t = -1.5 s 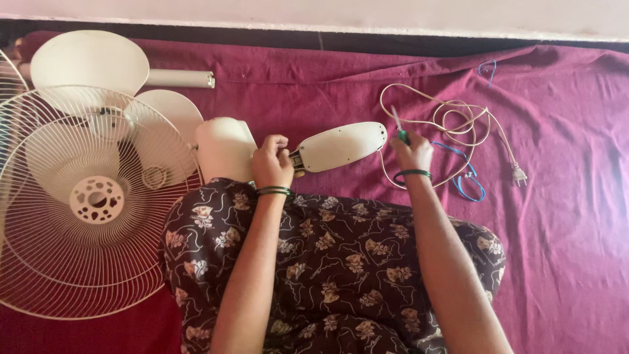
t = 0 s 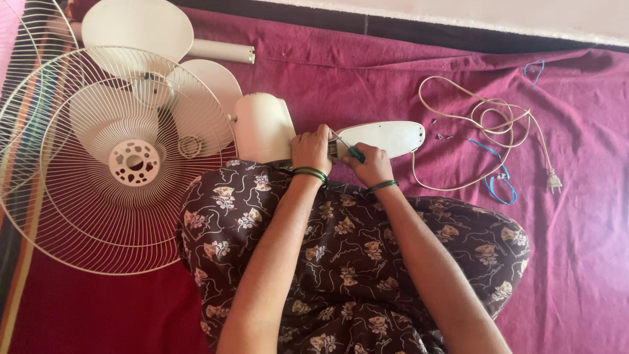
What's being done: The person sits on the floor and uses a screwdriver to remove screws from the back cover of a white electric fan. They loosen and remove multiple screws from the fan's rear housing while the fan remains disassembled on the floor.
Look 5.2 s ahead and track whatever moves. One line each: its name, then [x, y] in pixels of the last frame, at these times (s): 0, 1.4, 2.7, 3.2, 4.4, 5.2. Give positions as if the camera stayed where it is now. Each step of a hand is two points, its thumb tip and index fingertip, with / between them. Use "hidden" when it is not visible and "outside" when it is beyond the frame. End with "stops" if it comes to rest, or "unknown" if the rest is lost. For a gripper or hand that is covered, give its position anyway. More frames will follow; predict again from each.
green-handled screwdriver: [351, 149] [367, 181] [353, 167] stops
left hand: [323, 150]/[328, 136] [343, 164]/[344, 154] [343, 163]/[344, 159] [345, 163]/[345, 160] stops
right hand: [343, 159]/[353, 156] [368, 185]/[368, 177] [356, 169]/[362, 171] [366, 180]/[363, 169] [363, 177]/[367, 168] [359, 182]/[364, 156]

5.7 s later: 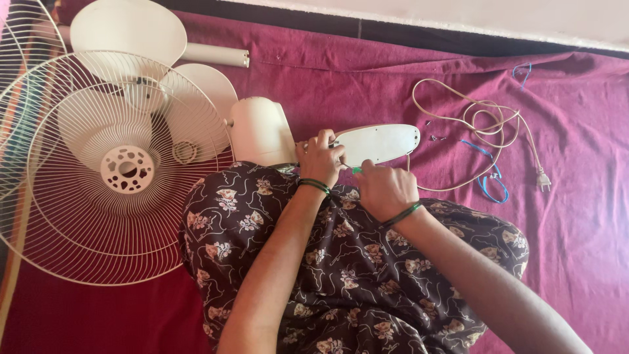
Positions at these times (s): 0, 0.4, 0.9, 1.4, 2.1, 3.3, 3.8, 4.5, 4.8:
right hand: [356, 175]/[368, 174] [364, 180]/[369, 174] [373, 179]/[372, 172] [367, 185]/[366, 168] [361, 178]/[371, 172] [360, 185]/[371, 162] [362, 182]/[366, 162] [369, 180]/[368, 175] [359, 184]/[369, 173]

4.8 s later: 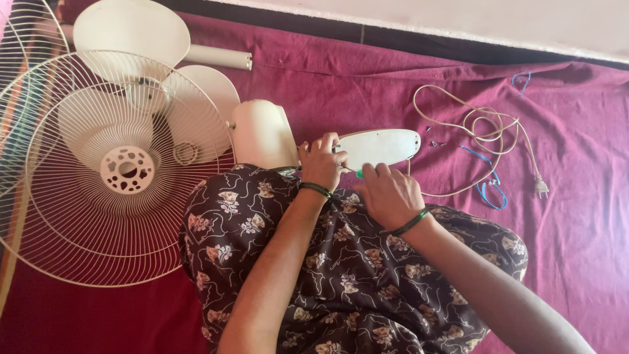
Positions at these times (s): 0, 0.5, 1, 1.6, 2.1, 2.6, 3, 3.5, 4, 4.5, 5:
green-handled screwdriver: [359, 173] [356, 168] [354, 174] [352, 174] [368, 184] [347, 173] [365, 191] [365, 188] [350, 174] [357, 191] [349, 174]
right hand: [361, 187]/[371, 176] [355, 172]/[370, 172] [355, 181]/[366, 182] [366, 197]/[357, 172] [380, 179]/[375, 190] [360, 191]/[355, 171] [373, 182]/[362, 185] [358, 189]/[364, 174] [365, 194]/[361, 181] [367, 184]/[359, 181] [362, 187]/[364, 182]

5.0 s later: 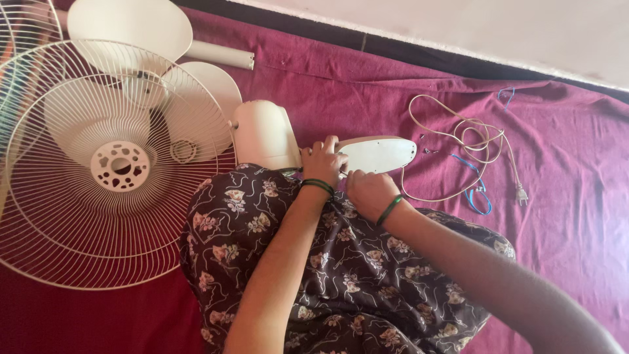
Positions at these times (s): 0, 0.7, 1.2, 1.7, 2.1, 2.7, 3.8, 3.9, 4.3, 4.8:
green-handled screwdriver: [346, 176] [350, 189] [351, 182] [349, 197] [346, 179] [350, 179] [344, 192] [348, 194] [453, 163] [508, 152]
white fan motor and neck housing: [350, 156] [350, 160] [350, 157] [350, 159] [347, 159] [347, 157] [352, 159] [352, 160] [368, 155] [388, 150]
left hand: [341, 169]/[343, 170] [340, 170]/[341, 171] [337, 171]/[342, 172] [339, 169]/[340, 173] [336, 171]/[341, 172] [337, 169]/[342, 172] [336, 175]/[341, 164] [333, 172]/[341, 163] [329, 169]/[341, 162] [418, 147]/[421, 148]
right hand: [359, 190]/[360, 184] [351, 191]/[349, 185] [352, 183]/[346, 172] [352, 188]/[345, 185] [356, 195]/[356, 188] [362, 193]/[358, 186] [349, 187]/[344, 191] [351, 186]/[344, 189] [449, 169]/[446, 159] [501, 147]/[503, 141]

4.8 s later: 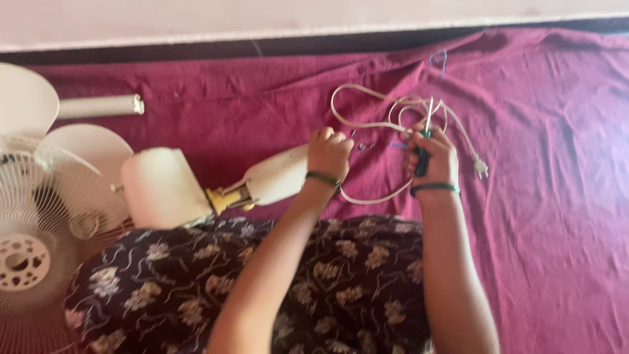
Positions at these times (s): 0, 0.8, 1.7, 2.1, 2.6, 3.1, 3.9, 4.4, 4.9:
green-handled screwdriver: [426, 141] [416, 140] [392, 151] [391, 149] [387, 151] [387, 151] [380, 151] [330, 168] [322, 169]
white fan motor and neck housing: [258, 185] [258, 185] [258, 185] [258, 185] [258, 185] [258, 185] [239, 197] [234, 197] [231, 198]
left hand: [343, 152]/[347, 152] [360, 135]/[359, 138] [296, 161]/[295, 156] [293, 158]/[297, 157] [295, 162]/[297, 162] [294, 156]/[294, 155] [295, 159]/[295, 161] stops
right hand: [417, 136]/[418, 129] [410, 138]/[406, 129] [384, 149]/[380, 140] [383, 147]/[380, 140] [379, 151]/[375, 143] [378, 150]/[374, 142] [374, 151]/[366, 143] [330, 174]/[323, 160] [327, 172]/[319, 165]

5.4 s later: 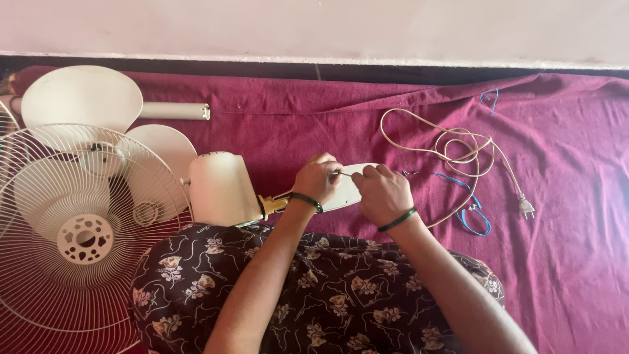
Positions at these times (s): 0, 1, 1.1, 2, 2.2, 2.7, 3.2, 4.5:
green-handled screwdriver: [352, 176] [354, 174] [354, 173] [353, 173] [349, 169] [352, 165] stops
right hand: [363, 189]/[357, 181] [358, 180]/[359, 172] [360, 179]/[359, 172] [364, 183]/[354, 163] [359, 178]/[350, 166] [358, 167]/[365, 156] [345, 163]/[353, 141] [348, 159]/[357, 159]

